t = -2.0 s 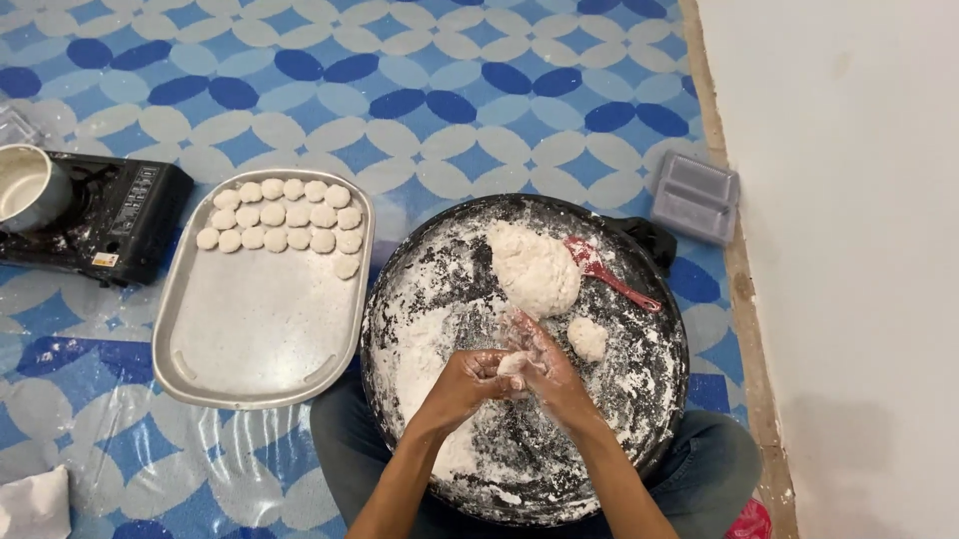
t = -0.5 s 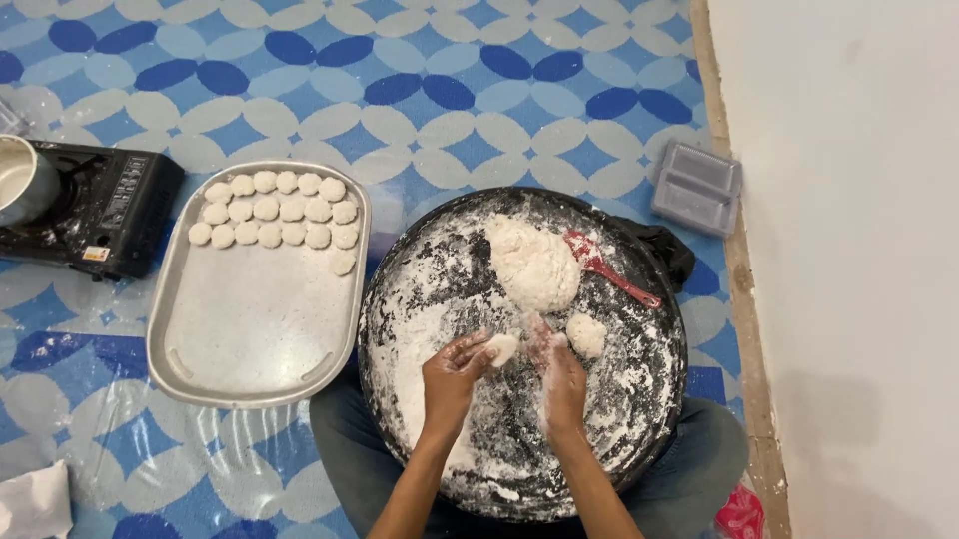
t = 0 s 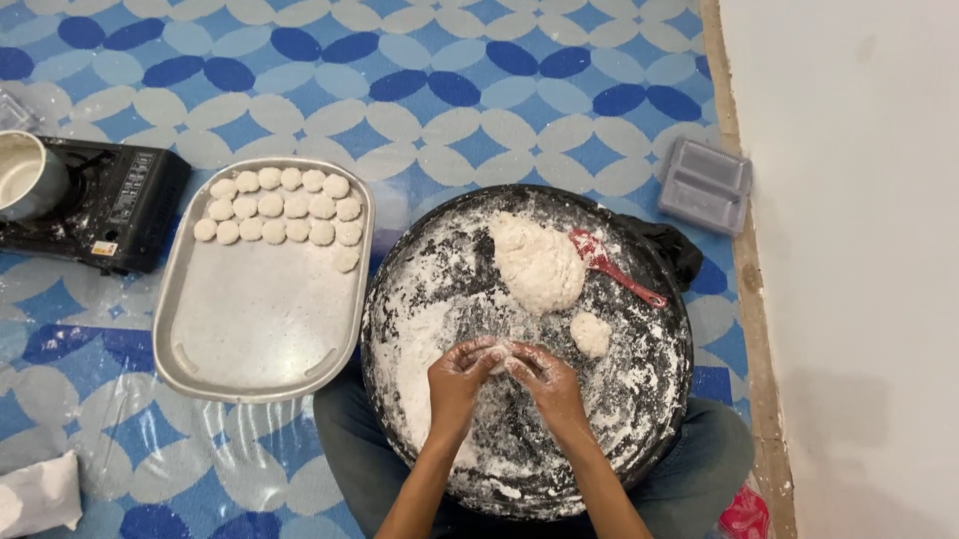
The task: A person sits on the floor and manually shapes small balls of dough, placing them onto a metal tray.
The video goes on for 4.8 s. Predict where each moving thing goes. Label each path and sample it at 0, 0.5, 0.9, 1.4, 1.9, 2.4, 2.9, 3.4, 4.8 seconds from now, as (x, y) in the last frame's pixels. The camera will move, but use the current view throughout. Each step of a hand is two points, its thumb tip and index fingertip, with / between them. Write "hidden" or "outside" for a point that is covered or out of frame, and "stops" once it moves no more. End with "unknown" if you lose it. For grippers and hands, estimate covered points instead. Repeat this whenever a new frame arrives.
small dough ball: (501, 353) (499, 361) (496, 357) (437, 323) (452, 321) stops
left hand: (495, 356)/(491, 345) (502, 376)/(490, 348) (502, 370)/(467, 327) (451, 338)/(432, 310) (436, 321)/(443, 316) (488, 341)/(494, 342) (516, 344)/(518, 337) (508, 344)/(512, 333) (501, 365)/(497, 355)
right hand: (509, 363)/(525, 346) (514, 372)/(520, 345) (519, 361)/(512, 344) (505, 332)/(505, 319) (557, 365)/(559, 351) (544, 363)/(555, 346) (547, 359)/(556, 342) (551, 357)/(562, 342) (552, 358)/(551, 344)

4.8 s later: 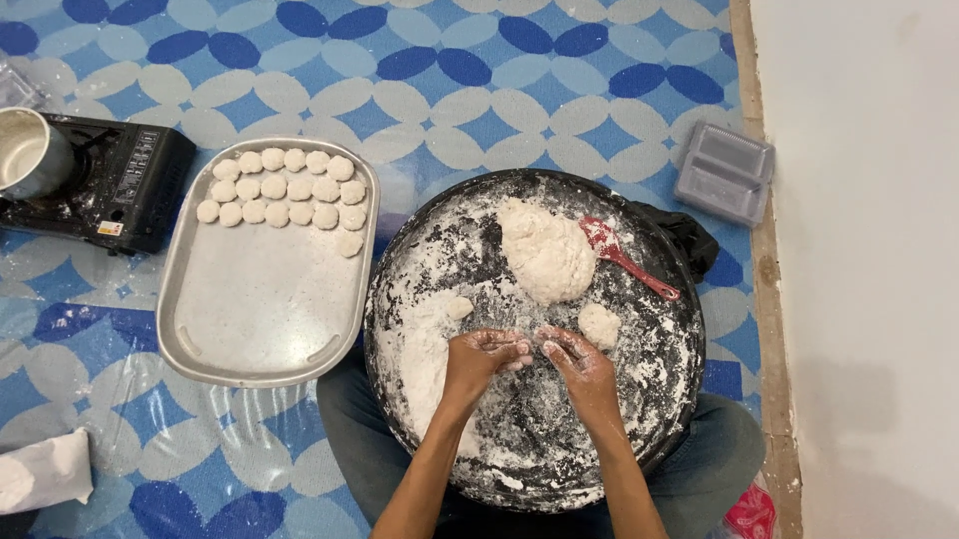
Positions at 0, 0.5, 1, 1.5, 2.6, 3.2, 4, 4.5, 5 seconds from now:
left hand: (506, 355)/(501, 344) (499, 323)/(509, 361) (502, 334)/(507, 327) (501, 343)/(518, 311) (477, 308)/(487, 324) (493, 331)/(503, 331) (496, 334)/(504, 317) (511, 344)/(494, 332) (511, 352)/(476, 345)
right hand: (558, 349)/(558, 335) (555, 352)/(554, 339) (547, 363)/(544, 342) (547, 334)/(535, 309) (546, 349)/(539, 344) (555, 316)/(531, 326) (576, 338)/(553, 315) (521, 387)/(556, 324) (503, 418)/(525, 351)

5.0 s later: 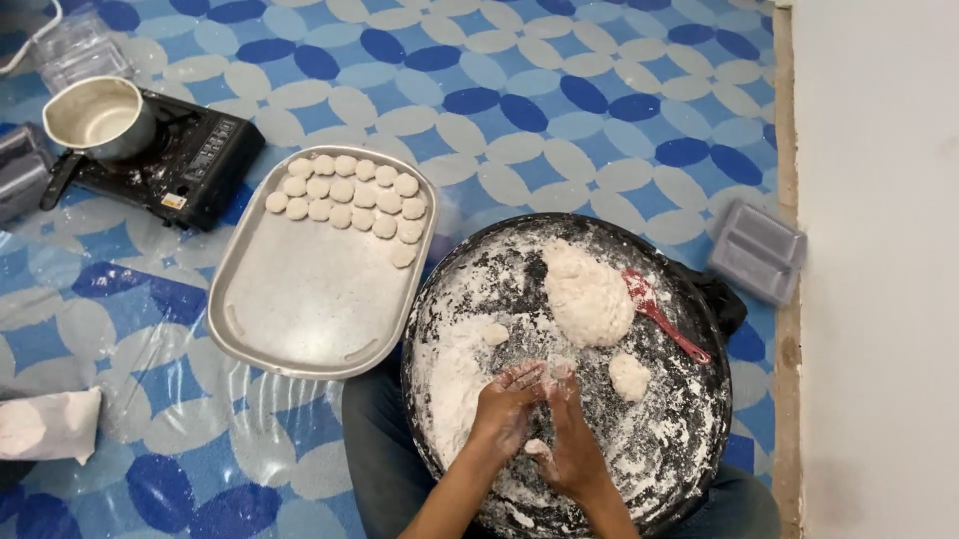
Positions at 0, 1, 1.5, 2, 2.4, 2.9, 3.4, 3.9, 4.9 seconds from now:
small dough ball: (494, 334) (495, 333) (495, 333) (481, 334) (470, 335) (479, 344) (489, 354) (499, 364) (522, 387)
left hand: (543, 388)/(504, 376) (514, 343)/(502, 314) (492, 337)/(503, 316) (488, 330)/(505, 312) (455, 328)/(475, 314) (439, 341)/(461, 315) (433, 356)/(462, 324) (496, 366)/(493, 362) (528, 406)/(522, 371)
right hand: (525, 453)/(557, 390) (558, 371)/(556, 352) (553, 395)/(555, 379) (555, 405)/(557, 374) (565, 407)/(565, 381) (574, 410)/(575, 385) (569, 411)/(570, 388) (533, 395)/(547, 366) (535, 383)/(552, 346)

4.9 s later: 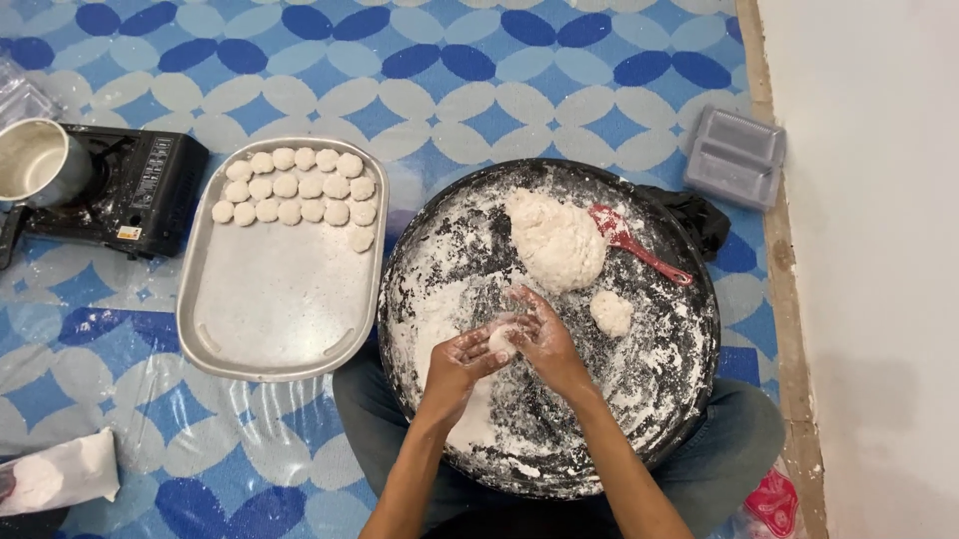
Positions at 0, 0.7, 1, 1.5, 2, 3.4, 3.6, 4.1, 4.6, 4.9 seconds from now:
small dough ball: (503, 341) (509, 333) (515, 335) (463, 313) (445, 322) (466, 328) (485, 338) (489, 336) (495, 339) (497, 341)
left hand: (508, 359)/(499, 326) (506, 360)/(500, 321) (499, 331)/(505, 329) (456, 307)/(460, 294) (448, 324)/(449, 303) (459, 321)/(453, 315) (470, 327)/(475, 323) (478, 333)/(482, 330) (500, 346)/(493, 328) (491, 332)/(492, 330)
right hand: (509, 335)/(525, 295) (520, 334)/(541, 294) (514, 319)/(522, 296) (564, 335)/(546, 304) (591, 362)/(590, 341) (514, 354)/(522, 324) (485, 348)/(509, 308) (495, 340)/(518, 307) (506, 329)/(531, 303) (511, 337)/(529, 297)

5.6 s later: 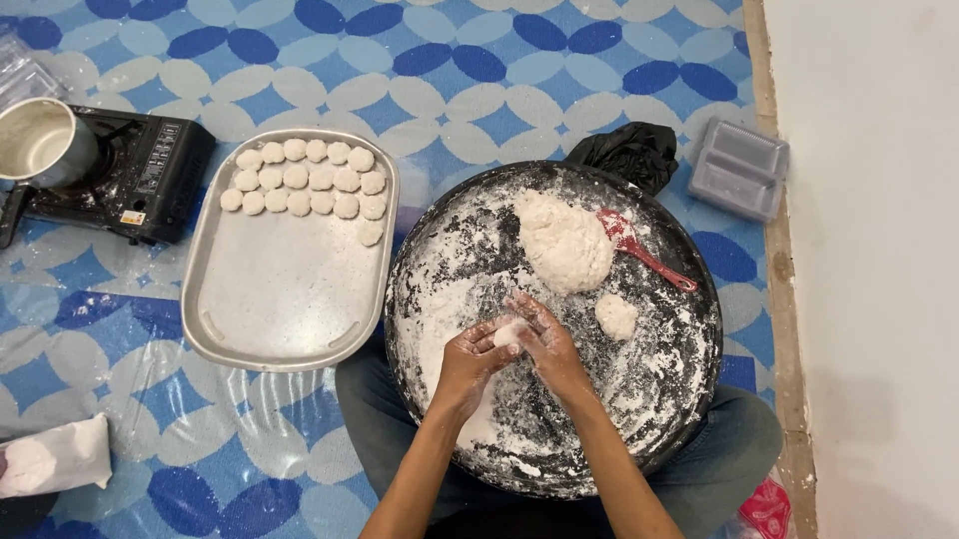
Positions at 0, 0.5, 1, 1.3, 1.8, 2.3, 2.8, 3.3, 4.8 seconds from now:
small dough ball: (511, 334) (510, 343) (506, 338) (507, 340) (510, 344) (513, 352) (509, 340) (509, 345) (516, 355)
left hand: (516, 347)/(506, 319) (501, 330)/(501, 330) (494, 326)/(499, 326) (515, 360)/(504, 323) (513, 348)/(511, 330) (516, 345)/(513, 336) (500, 332)/(504, 319) (497, 337)/(506, 325) (490, 330)/(505, 338)
right hand: (531, 334)/(535, 309) (525, 344)/(535, 312) (526, 342)/(536, 308) (514, 342)/(534, 302) (523, 334)/(547, 313) (518, 340)/(543, 308) (526, 345)/(542, 304) (511, 339)/(533, 294) (517, 341)/(531, 294)

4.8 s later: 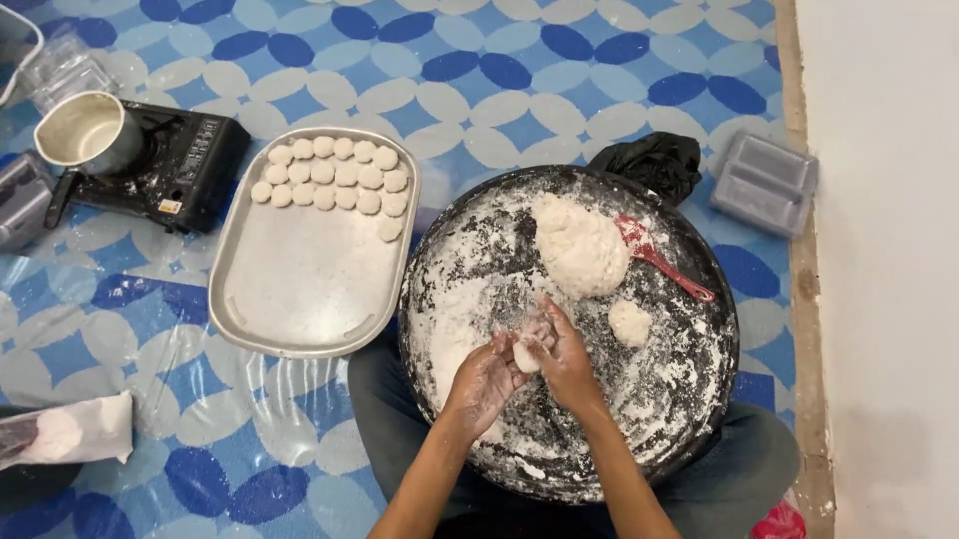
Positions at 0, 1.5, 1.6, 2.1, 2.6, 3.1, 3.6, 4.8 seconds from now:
small dough ball: (526, 355) (513, 376) (514, 375) (407, 284) (359, 231) stops
left hand: (501, 329)/(516, 337) (513, 337)/(507, 325) (514, 342)/(504, 328) (414, 285)/(414, 264) (345, 247)/(347, 202) (355, 242)/(345, 210) (509, 333)/(513, 324) (538, 362)/(524, 332)
right hand: (528, 341)/(544, 296) (552, 355)/(573, 343) (552, 354)/(585, 344) (598, 363)/(605, 349) (596, 357)/(604, 342) (568, 357)/(570, 344) (551, 350)/(554, 332) (547, 351)/(602, 299)

